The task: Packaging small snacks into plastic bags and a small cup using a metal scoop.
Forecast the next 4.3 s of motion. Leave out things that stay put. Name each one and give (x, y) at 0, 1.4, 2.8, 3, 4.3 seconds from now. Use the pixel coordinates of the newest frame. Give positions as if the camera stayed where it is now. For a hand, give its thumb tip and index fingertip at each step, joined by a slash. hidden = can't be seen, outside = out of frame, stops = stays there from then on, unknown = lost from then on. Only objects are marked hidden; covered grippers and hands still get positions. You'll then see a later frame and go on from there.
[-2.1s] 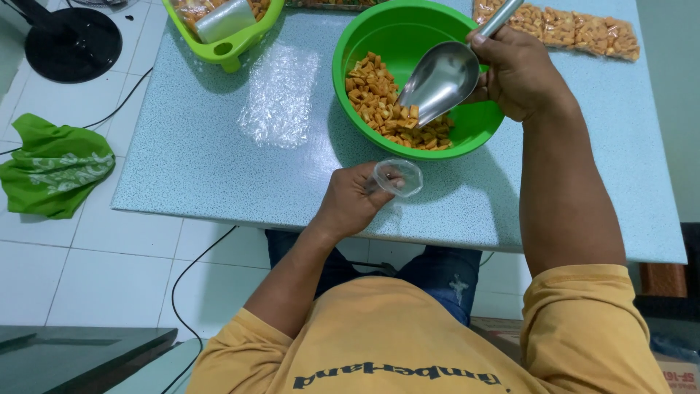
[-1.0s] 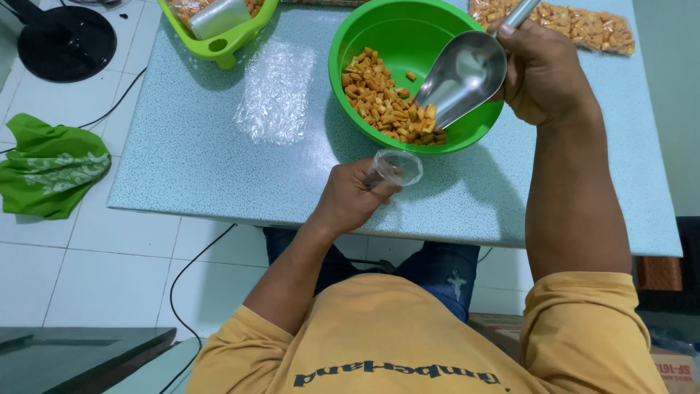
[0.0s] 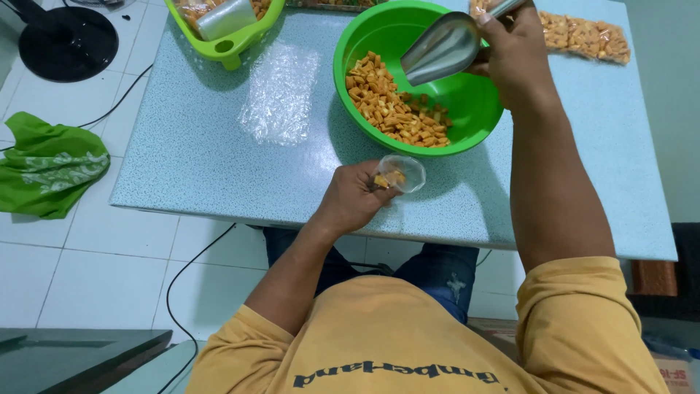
metal scoop: (445, 46) (450, 64) (457, 61) (447, 48) (424, 67)
right hand: (482, 14)/(487, 9) (484, 24)/(481, 37) (502, 17)/outside (487, 9)/outside (450, 29)/(449, 30)

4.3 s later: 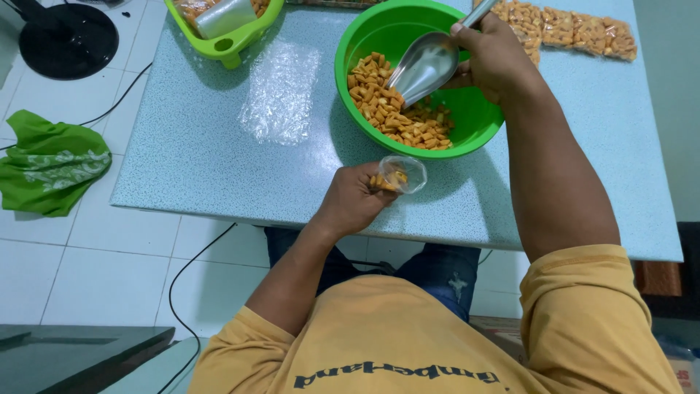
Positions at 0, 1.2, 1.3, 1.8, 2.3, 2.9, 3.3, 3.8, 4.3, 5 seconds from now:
metal scoop: (428, 65) (441, 69) (434, 75) (429, 74) (427, 77) (454, 90) (447, 54) (440, 72) (448, 61) (459, 69)
right hand: (454, 26)/(454, 26) (474, 27)/(472, 28) (464, 31)/(460, 35) (456, 29)/(455, 33) (451, 35)/(454, 45) (499, 44)/(489, 30) (454, 45)/(471, 24) (473, 34)/(475, 32) (483, 19)/(481, 27) (498, 27)/(499, 41)

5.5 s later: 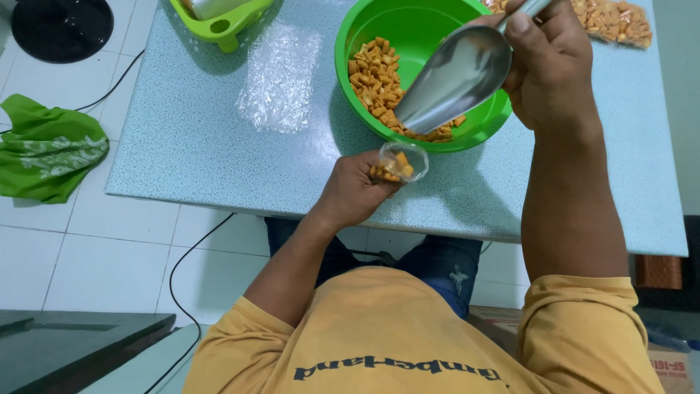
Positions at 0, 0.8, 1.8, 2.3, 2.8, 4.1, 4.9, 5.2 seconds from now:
metal scoop: (460, 73) (427, 50) (465, 43) (471, 65) (416, 25) (464, 55) (468, 69) (439, 35)
right hand: (516, 22)/(513, 17) (451, 12)/(457, 6) outside/(510, 7) (526, 10)/(530, 4) (425, 24)/outside (505, 8)/(502, 17) (517, 12)/outside (454, 21)/(463, 3)

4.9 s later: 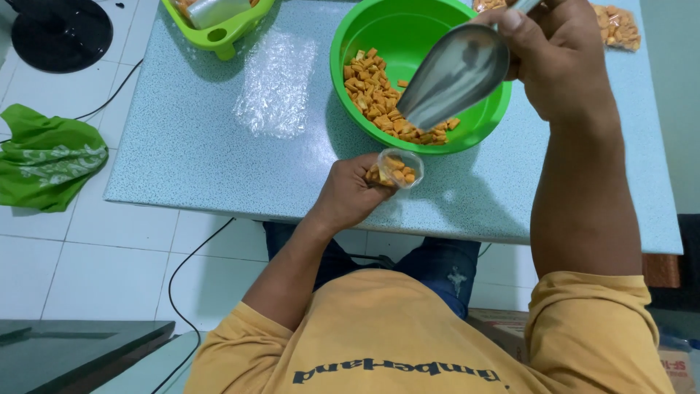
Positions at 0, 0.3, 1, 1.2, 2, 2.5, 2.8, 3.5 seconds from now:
metal scoop: (459, 72) (431, 40) (444, 70) (447, 64) (456, 52) (409, 63) (442, 65) (452, 49)
right hand: (505, 17)/(495, 1) (445, 26)/(453, 9) (475, 30)/(480, 25) (487, 19)/(488, 18) (502, 9)/(509, 11) (417, 68)/(417, 45) (478, 20)/(482, 17) (497, 5)/(490, 15)

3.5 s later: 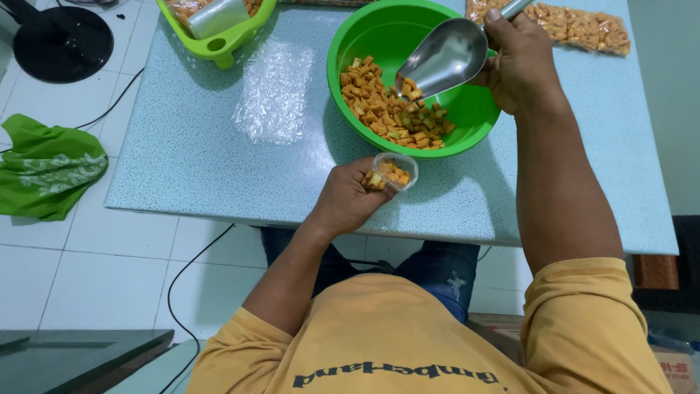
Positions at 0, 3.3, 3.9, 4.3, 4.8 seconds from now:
metal scoop: (446, 56) hidden (401, 55) (425, 84) (442, 76)

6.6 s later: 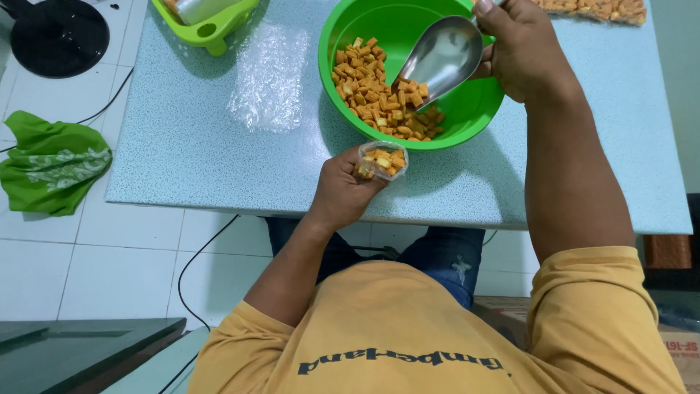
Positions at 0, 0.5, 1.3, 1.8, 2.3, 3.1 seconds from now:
metal scoop: (443, 58) (455, 53) (457, 53) (447, 78) (439, 83) (415, 89)
right hand: (479, 4)/(470, 13) (497, 1)/(488, 15) (498, 1)/(498, 27) (489, 14)/(476, 23) (489, 26)/(476, 22) (429, 104)/(427, 80)

